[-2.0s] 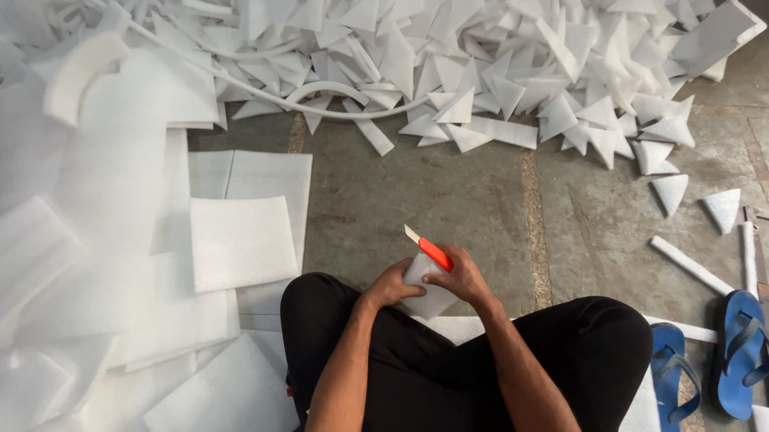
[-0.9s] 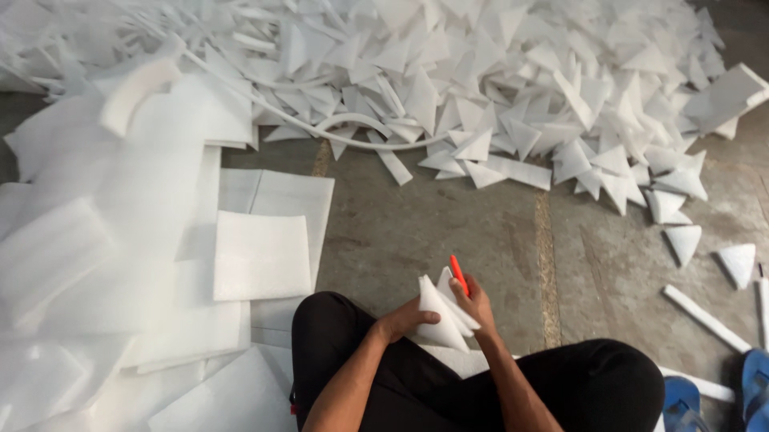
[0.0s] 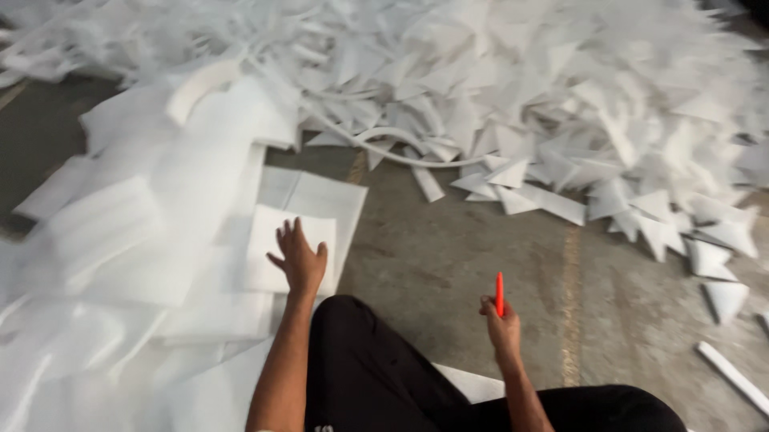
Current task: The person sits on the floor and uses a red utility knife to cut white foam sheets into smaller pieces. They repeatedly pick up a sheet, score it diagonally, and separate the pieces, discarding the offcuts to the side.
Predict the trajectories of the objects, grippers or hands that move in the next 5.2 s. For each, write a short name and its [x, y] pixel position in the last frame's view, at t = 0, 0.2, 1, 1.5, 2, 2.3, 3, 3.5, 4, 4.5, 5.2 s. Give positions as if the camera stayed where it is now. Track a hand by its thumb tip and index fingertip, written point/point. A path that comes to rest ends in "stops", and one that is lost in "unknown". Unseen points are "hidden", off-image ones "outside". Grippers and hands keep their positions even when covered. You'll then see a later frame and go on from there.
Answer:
red utility knife: [500, 294] [496, 292] [547, 290] [534, 278] [506, 286] [452, 284] [420, 227] [430, 256] [460, 325] [424, 236] [432, 259]
square white foam sheet: [292, 250] [301, 250] [486, 280] [471, 302] [422, 266] [424, 263] [426, 259] stops
left hand: [325, 243]/[296, 217] [297, 266]/[258, 245] [436, 269]/[433, 265] [429, 276]/[442, 277] [411, 286]/[403, 251] [411, 290]/[411, 254] [412, 278]/[412, 250] [414, 278]/[414, 248] [429, 286]/[425, 267] [423, 293]/[411, 247] [422, 291]/[413, 247]
right hand: [486, 300]/[486, 301] [482, 302]/[487, 300] [532, 290]/[524, 290] [520, 290]/[510, 287] [490, 301]/[501, 289] [457, 308]/[462, 281] [424, 246]/[423, 224] [435, 267]/[431, 249] [471, 352]/[468, 323] [429, 254]/[429, 231] [440, 274]/[435, 257]

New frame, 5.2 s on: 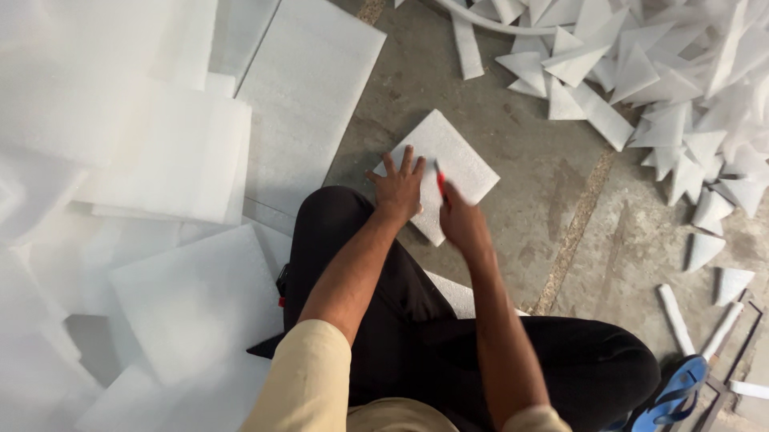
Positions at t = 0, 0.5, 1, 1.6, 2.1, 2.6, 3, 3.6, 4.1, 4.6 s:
red utility knife: [441, 181] [449, 255] [444, 156] [448, 246] [449, 233] [446, 156] [447, 163] [473, 269] [480, 261] [488, 212]
square white foam sheet: [436, 176] [442, 181] [440, 181] [443, 179] [441, 180] [440, 182] [439, 181] [441, 192] stops
left hand: [418, 213]/[421, 158] [430, 214]/[420, 173] [426, 214]/[421, 162] [427, 211]/[423, 161] [420, 201]/[427, 169] [422, 209]/[429, 161] [422, 207]/[428, 162] [465, 224]/[472, 192] [504, 371]/[517, 364] [411, 191]/[386, 169]
right hand: [446, 202]/[444, 180] [453, 286]/[458, 255] [446, 182]/[453, 153] [453, 270]/[453, 245] [453, 261]/[459, 233] [447, 180]/[454, 152] [449, 184]/[453, 160] [466, 295]/[481, 274] [473, 286]/[478, 275] [479, 230]/[488, 211]

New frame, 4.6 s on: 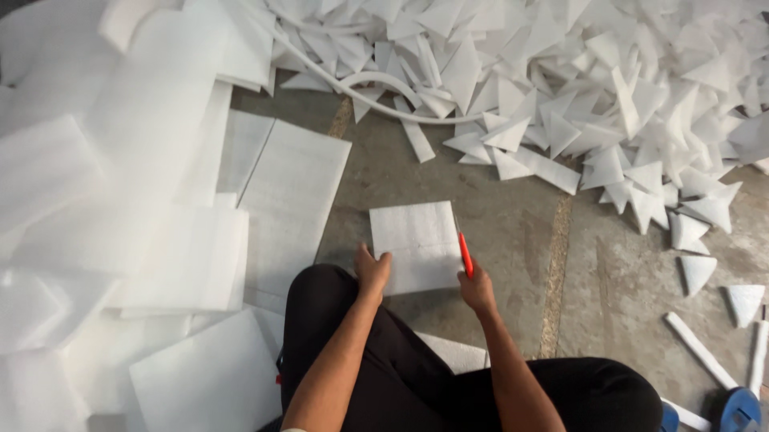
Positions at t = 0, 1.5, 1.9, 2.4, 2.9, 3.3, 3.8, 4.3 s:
red utility knife: [465, 253] [431, 274] [451, 274] [449, 270] [452, 262] [494, 257] [483, 265] [463, 267]
square white foam sheet: [416, 246] [406, 278] [435, 308] [429, 289] [444, 311] [446, 282] hidden hidden
square white foam sheet: [180, 259] [180, 259] [180, 259] [180, 259] [180, 259] [180, 259] [180, 259] [195, 264]
left hand: [392, 248]/[367, 235] [394, 253]/[388, 240] [432, 299]/[432, 285] [424, 291]/[420, 263] [444, 324]/[440, 268] [449, 278]/[457, 222] [305, 207]/[262, 168] [231, 270]/[207, 233]
right hand: [461, 270]/[466, 253] [416, 293]/[422, 282] [436, 299]/[448, 270] [438, 293]/[453, 280] [455, 273]/[452, 281] [487, 260]/[469, 276] [473, 269]/[463, 276] [451, 275]/[448, 284]

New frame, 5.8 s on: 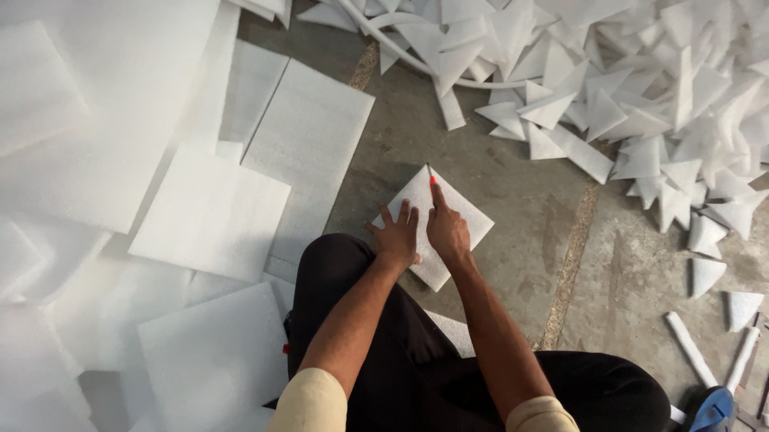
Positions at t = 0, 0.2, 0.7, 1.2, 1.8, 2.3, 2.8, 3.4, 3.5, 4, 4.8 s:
red utility knife: [433, 182] [432, 179] [445, 270] [450, 280] [426, 174] [439, 264] [444, 251] [437, 194] [438, 204] [453, 302] [431, 191]
square white foam sheet: [433, 227] [434, 226] [436, 219] [429, 211] [429, 215] [431, 216] [435, 219] [435, 215] [435, 215] [438, 213] [429, 213]
left hand: [418, 262]/[414, 207] [419, 261]/[414, 206] [421, 256]/[419, 199] [417, 236]/[415, 206] [417, 250]/[410, 198] [417, 247]/[413, 196] [424, 252]/[412, 205] [424, 250]/[414, 198] [425, 249]/[415, 197] [420, 233]/[416, 224] [416, 241]/[417, 201]
right hand: [432, 212]/[438, 182] [431, 205]/[435, 175] [450, 295]/[448, 265] [454, 310]/[460, 278] [428, 196]/[431, 169] [444, 286]/[442, 257] [449, 279]/[453, 250] [439, 216]/[443, 191] [443, 227]/[444, 202] [457, 333]/[462, 298] [432, 214]/[438, 187]

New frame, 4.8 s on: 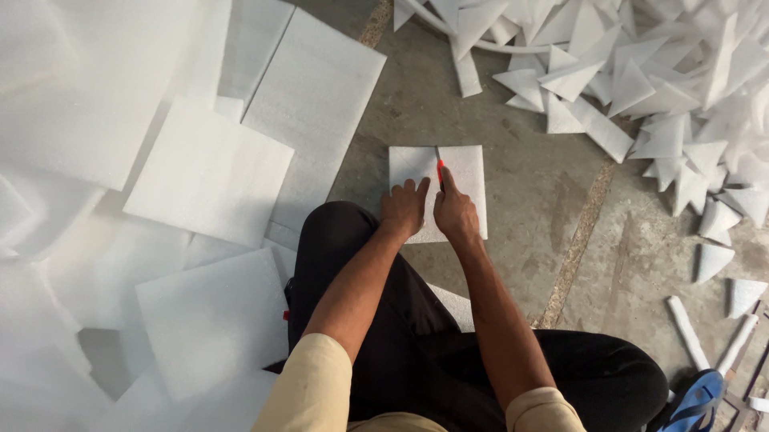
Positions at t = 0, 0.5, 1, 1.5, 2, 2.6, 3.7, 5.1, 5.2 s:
red utility knife: [440, 169] [451, 288] [477, 257] [483, 247] [477, 251] [451, 268] [493, 246] [508, 244] [507, 244]
square white foam sheet: [437, 193] [442, 196] [438, 244] [440, 254] [441, 246] [430, 248] [455, 252] hidden hidden
left hand: [421, 220]/[424, 179] [424, 218]/[429, 183] [414, 231]/[405, 200] [440, 236]/[430, 227] [436, 236]/[436, 226] [427, 223]/[424, 211] [449, 256]/[450, 232] [556, 75]/outside [463, 125]/[460, 61]
right hand: [440, 193]/[447, 166] [454, 321]/[458, 288] [474, 272]/[481, 261] [466, 257]/[460, 259] [456, 257]/[464, 248] [440, 279]/[452, 268] [476, 255]/[482, 262] [506, 257]/[485, 255] [504, 258]/[483, 256]

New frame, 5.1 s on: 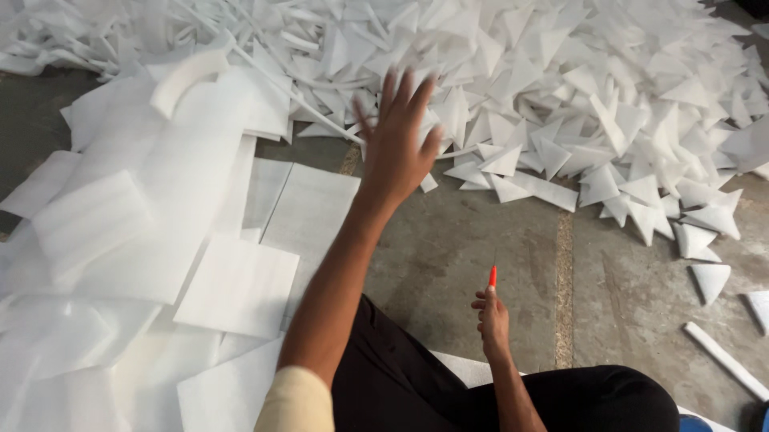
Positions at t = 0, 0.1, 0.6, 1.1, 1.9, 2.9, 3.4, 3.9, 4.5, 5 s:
red utility knife: [493, 278] [491, 278] [473, 279] [479, 281] [429, 252] [427, 251] [450, 305] [420, 226] [427, 248] [448, 299]
square white foam sheet: [238, 286] [238, 286] [238, 272] [375, 215] [416, 246] [415, 239] [413, 237] [417, 244] stops
left hand: [435, 135]/[424, 84] [400, 183]/[382, 145] [297, 296]/[257, 263] [383, 243]/[393, 223] [417, 283]/[402, 238] [422, 279]/[405, 234] [422, 270]/[416, 257] [413, 276]/[406, 238] [410, 271]/[407, 239] [425, 276]/[407, 246]
right hand: [493, 289]/[478, 295] [490, 290]/[477, 296] [474, 290]/[465, 296] [468, 297]/[471, 290] [436, 281]/[438, 253] [433, 267]/[430, 246] [461, 335]/[458, 305] [426, 246]/[425, 222] [434, 261]/[430, 245] [458, 326]/[456, 299]

